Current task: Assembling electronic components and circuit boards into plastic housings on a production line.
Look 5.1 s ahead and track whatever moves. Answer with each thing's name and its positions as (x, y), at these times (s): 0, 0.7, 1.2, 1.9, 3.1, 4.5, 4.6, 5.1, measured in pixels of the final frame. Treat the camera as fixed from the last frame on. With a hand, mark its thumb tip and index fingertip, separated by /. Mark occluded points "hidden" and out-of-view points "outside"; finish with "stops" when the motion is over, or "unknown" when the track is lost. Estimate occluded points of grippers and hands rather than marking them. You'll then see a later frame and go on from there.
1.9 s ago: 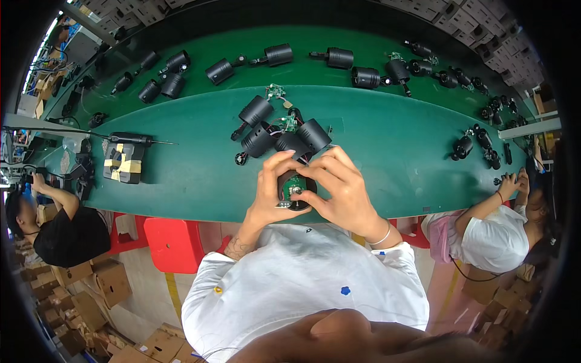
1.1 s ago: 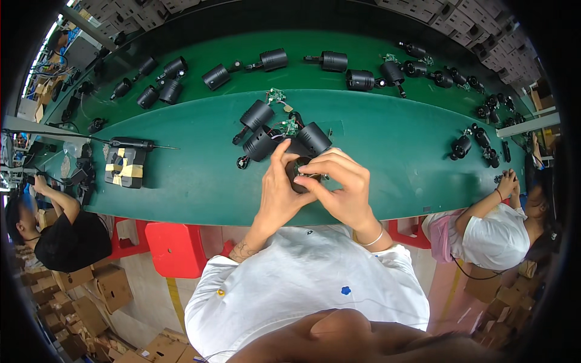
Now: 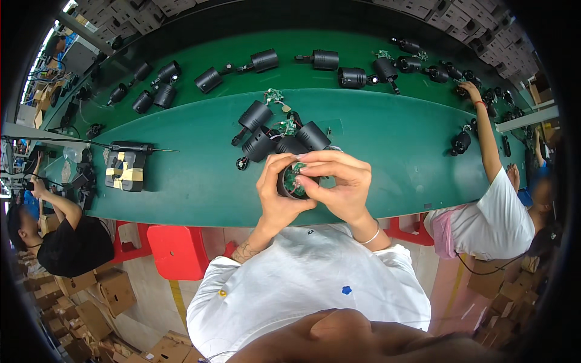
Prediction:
black cylindrical housing with circuit board: (298, 181) (320, 186) (331, 183) (345, 177) (404, 130) (465, 98) stops
black cylindrical housing with circuit board: (385, 70) (385, 70) (385, 70) (385, 70) (385, 70) (358, 160) (362, 171) (369, 206)
left hand: (314, 193)/(297, 160) (323, 189)/(304, 166) (317, 178)/(306, 167) (326, 181)/(312, 164) (360, 173)/(349, 144) (367, 176)/(356, 144) (365, 180)/(355, 144) (362, 222)/(380, 188)
right hand: (300, 186)/(302, 176) (297, 191)/(300, 188) (304, 190)/(311, 159) (309, 191)/(313, 152) (372, 147)/(378, 117) (373, 176)/(365, 173) (380, 179)/(372, 178) (371, 160)/(364, 156)

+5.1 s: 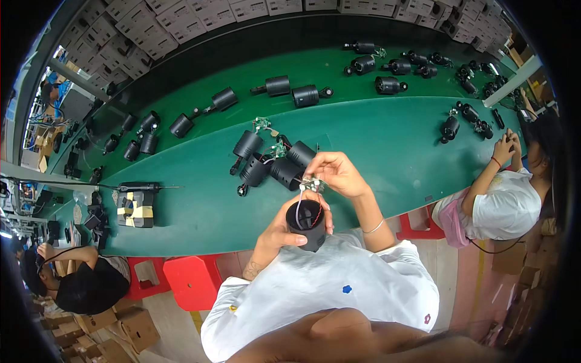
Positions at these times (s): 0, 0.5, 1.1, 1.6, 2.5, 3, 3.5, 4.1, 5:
black cylindrical housing with circuit board: (306, 223) (305, 214) (299, 219) (308, 213) (302, 211) (300, 188) (318, 191) (319, 186) (306, 183)
left hand: (303, 240)/(323, 203) (318, 225)/(307, 191) (310, 244)/(313, 200) (316, 236)/(311, 186) (300, 237)/(305, 182) (317, 207)/(302, 168) (338, 202)/(317, 155) (340, 202)/(306, 160) (321, 177)/(297, 173)
right hand: (315, 175)/(306, 173) (327, 177)/(339, 183) (315, 175)/(327, 185) (319, 171)/(327, 175) (313, 172)/(318, 168) (327, 171)/(329, 171) (325, 177)/(322, 176) (330, 170)/(331, 169) (317, 190)/(314, 192)

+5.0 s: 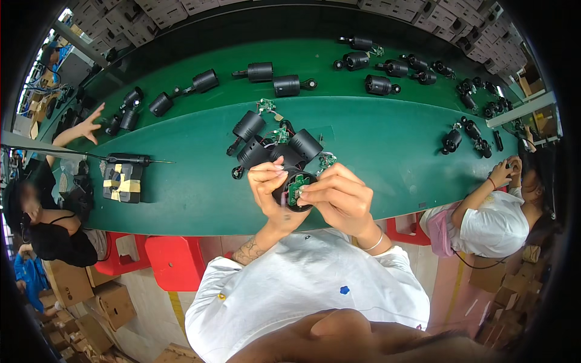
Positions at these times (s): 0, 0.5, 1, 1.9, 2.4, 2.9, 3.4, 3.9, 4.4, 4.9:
black cylindrical housing with circuit board: (296, 191) (296, 187) (298, 185) (293, 180) (291, 172) (302, 175) (292, 176) stops
left hand: (313, 181)/(288, 175) (305, 179)/(290, 173) (304, 178)/(287, 170) (306, 178)/(281, 163) (301, 170)/(281, 160) (309, 175)/(294, 157) (310, 178)/(282, 166) (297, 173)/(277, 170) (295, 175)/(274, 173) (300, 173)/(285, 173)
right hand: (307, 197)/(304, 199) (309, 192)/(303, 191) (301, 186)/(303, 172) (289, 193)/(294, 168) (297, 187)/(297, 171) (307, 176)/(306, 165) (295, 187)/(297, 178) (282, 188)/(284, 182) (285, 188)/(286, 181) (283, 190)/(298, 163)

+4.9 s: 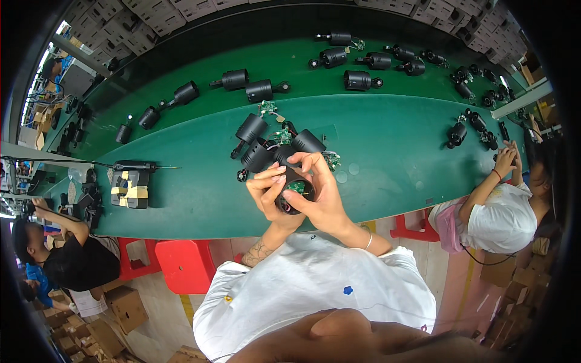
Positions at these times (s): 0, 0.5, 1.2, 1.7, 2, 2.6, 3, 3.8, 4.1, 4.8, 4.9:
black cylindrical housing with circuit board: (294, 191) (292, 186) (301, 184) (322, 88) (303, 85) (283, 83) stops
black cylindrical housing with circuit board: (340, 39) (340, 39) (340, 39) (340, 39) (340, 39) (340, 39) (320, 38) (291, 37) (280, 37) (290, 24) (248, 49)
left hand: (303, 179)/(286, 180) (304, 176)/(285, 171) (311, 181)/(296, 168) (232, 337)/(294, 333) (225, 312)/(292, 319) (194, 293)/(268, 307) (189, 319)/(262, 324) (183, 345)/(221, 340) (187, 335)/(223, 314) (232, 212)/(207, 146) (256, 178)/(215, 129)
right hand: (286, 197)/(300, 169) (285, 200)/(297, 164) (294, 200)/(293, 157) (324, 95)/(332, 75) (303, 87)/(310, 74) (341, 44)/(345, 39) (342, 35)/(344, 30) (319, 28)/(323, 23) (302, 26)/(308, 21) outside (336, 16)/(332, 18)

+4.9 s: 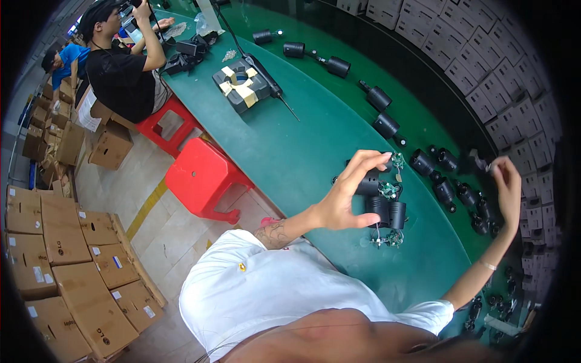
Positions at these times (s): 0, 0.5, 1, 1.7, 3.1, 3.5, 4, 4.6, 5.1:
black cylindrical housing with circuit board: (474, 162) (379, 262) (366, 254) (368, 255) (376, 266) (387, 263) (382, 263) (389, 266) (392, 263)
left hand: (383, 220)/(390, 157) (366, 275)/(395, 272) (360, 267)/(384, 256) (361, 276)/(382, 258) (373, 284)/(403, 234) (367, 275)/(400, 241) (369, 282)/(395, 247) (379, 286)/(406, 252) (396, 266)/(414, 240)
right hand: (495, 171)/(492, 169) (419, 253)/(417, 247) (399, 245)/(405, 235) (409, 243)/(408, 247) (400, 253)/(406, 251) (410, 262)/(415, 263) (413, 264)/(418, 265) (404, 270)/(409, 269) (392, 272)/(396, 271)

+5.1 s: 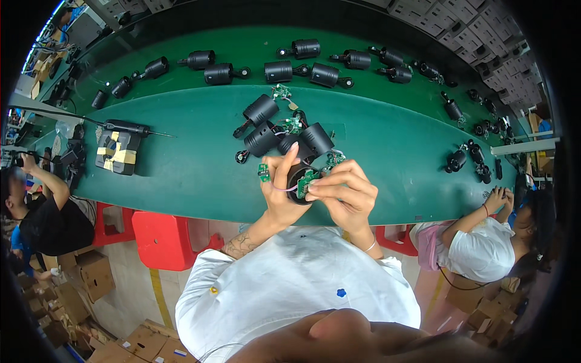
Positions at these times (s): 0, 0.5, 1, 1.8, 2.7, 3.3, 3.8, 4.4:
black cylindrical housing with circuit board: (303, 184) (304, 185) (307, 182) (310, 185) (315, 181) (312, 181) (320, 183) (329, 194)
left hand: (320, 182)/(300, 146) (313, 175)/(306, 161) (310, 175)/(309, 159) (310, 179)/(313, 163) (324, 180)/(313, 158) (324, 181)/(302, 155) (331, 185)/(306, 159) (334, 190)/(302, 168)
right hand: (310, 192)/(309, 189) (307, 196)/(302, 190) (314, 187)/(306, 183) (312, 189)/(309, 186) (320, 181)/(323, 168) (314, 188)/(314, 165) (319, 195)/(318, 169) (324, 204)/(316, 184)

